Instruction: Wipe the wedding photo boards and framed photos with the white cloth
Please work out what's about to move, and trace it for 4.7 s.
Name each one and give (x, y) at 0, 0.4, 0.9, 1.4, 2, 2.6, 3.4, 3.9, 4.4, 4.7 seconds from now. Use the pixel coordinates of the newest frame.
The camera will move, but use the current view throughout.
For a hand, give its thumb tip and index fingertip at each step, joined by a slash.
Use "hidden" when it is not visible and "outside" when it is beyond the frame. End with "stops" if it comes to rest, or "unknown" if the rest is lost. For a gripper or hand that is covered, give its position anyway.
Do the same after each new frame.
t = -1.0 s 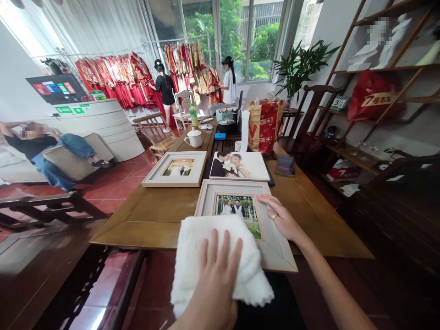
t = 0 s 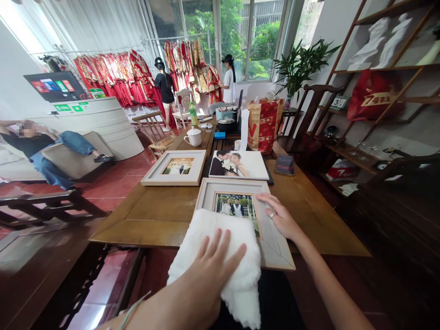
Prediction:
white cloth: (219, 259) (214, 193) (208, 262) (219, 187) (225, 208) (253, 251) (235, 191) (224, 211) (254, 268) (227, 219)
left hand: (202, 293)/(243, 248) (212, 206)/(222, 184) (191, 305)/(221, 247) (220, 201)/(232, 182) (228, 223)/(237, 199) (262, 277)/(271, 239) (235, 204)/(252, 192) (229, 227)/(241, 204) (268, 303)/(278, 259) (236, 230)/(244, 210)

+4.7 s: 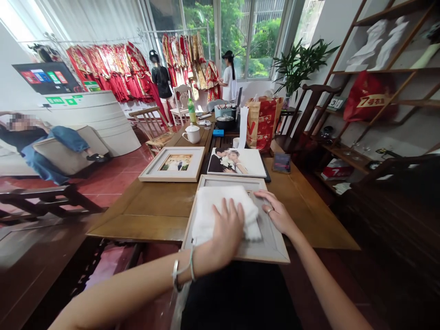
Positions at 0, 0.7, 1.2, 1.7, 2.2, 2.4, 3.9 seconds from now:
white cloth: (225, 214) (214, 242) (207, 193) (207, 209) (208, 208) (203, 264) (227, 188)
left hand: (233, 226)/(242, 206) (218, 267)/(237, 233) (203, 209)/(222, 192) (199, 232)/(223, 206) (202, 228)/(222, 206) (189, 304)/(222, 253) (231, 202)/(243, 181)

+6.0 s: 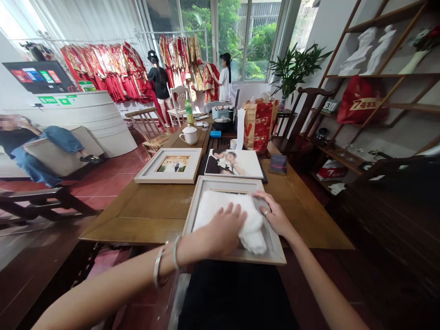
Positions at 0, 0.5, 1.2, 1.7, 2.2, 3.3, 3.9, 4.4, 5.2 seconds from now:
white cloth: (230, 218) (225, 200) (228, 233) (225, 221) (207, 206) (203, 190) (203, 239) (211, 195) (220, 190)
left hand: (230, 236)/(246, 213) (229, 213)/(241, 194) (233, 250)/(244, 222) (224, 239)/(242, 220) (209, 220)/(224, 199) (201, 204)/(220, 182) (192, 273)/(220, 227) (214, 208)/(226, 188) (223, 203)/(235, 182)

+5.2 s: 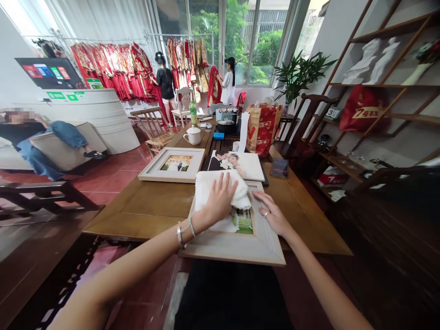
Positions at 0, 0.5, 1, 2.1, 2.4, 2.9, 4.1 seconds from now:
white cloth: (221, 191) (239, 262) (229, 197) (231, 186) (234, 187) (239, 239) (217, 197)
left hand: (224, 204)/(237, 183) (244, 295)/(258, 251) (234, 210)/(246, 191) (236, 200)/(250, 188) (233, 201)/(251, 191) (250, 261)/(262, 236) (226, 209)/(233, 190)
right hand: (261, 209)/(252, 194) (260, 209)/(251, 194) (260, 209)/(253, 195) (259, 207)/(259, 202) (261, 209)/(257, 202) (260, 208)/(253, 195) (261, 210)/(251, 194)

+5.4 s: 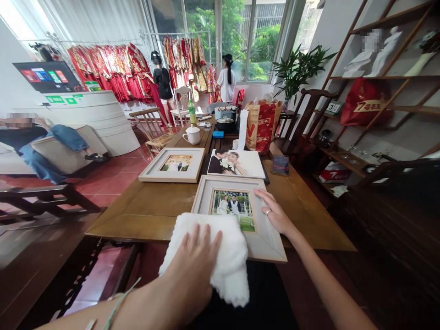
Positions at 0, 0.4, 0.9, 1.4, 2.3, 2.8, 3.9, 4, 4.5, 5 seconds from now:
white cloth: (207, 252) (211, 183) (203, 266) (217, 189) (216, 182) (206, 250) (218, 240) (218, 215) (221, 192) (240, 231)
left hand: (196, 283)/(219, 237) (209, 196)/(224, 175) (182, 306)/(220, 249) (215, 204)/(231, 183) (214, 197)/(227, 177) (191, 279)/(221, 242) (218, 256)/(233, 227) (218, 231)/(229, 206) (222, 205)/(235, 187) (240, 248)/(251, 219)

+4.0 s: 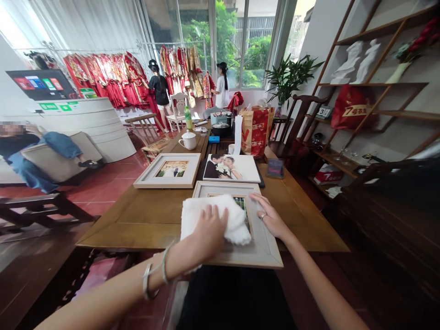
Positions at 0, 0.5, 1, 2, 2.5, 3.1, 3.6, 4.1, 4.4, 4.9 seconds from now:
white cloth: (214, 221) (217, 197) (236, 236) (230, 195) (225, 198) (232, 185) (232, 250) (221, 199) (240, 258) (219, 195)
left hand: (215, 237)/(225, 211) (218, 211)/(231, 191) (237, 253)/(247, 224) (232, 203)/(244, 188) (222, 205)/(234, 194) (233, 197)/(247, 184) (233, 277)/(253, 245) (225, 215)/(233, 192) (239, 282)/(260, 247) (221, 205)/(232, 186)

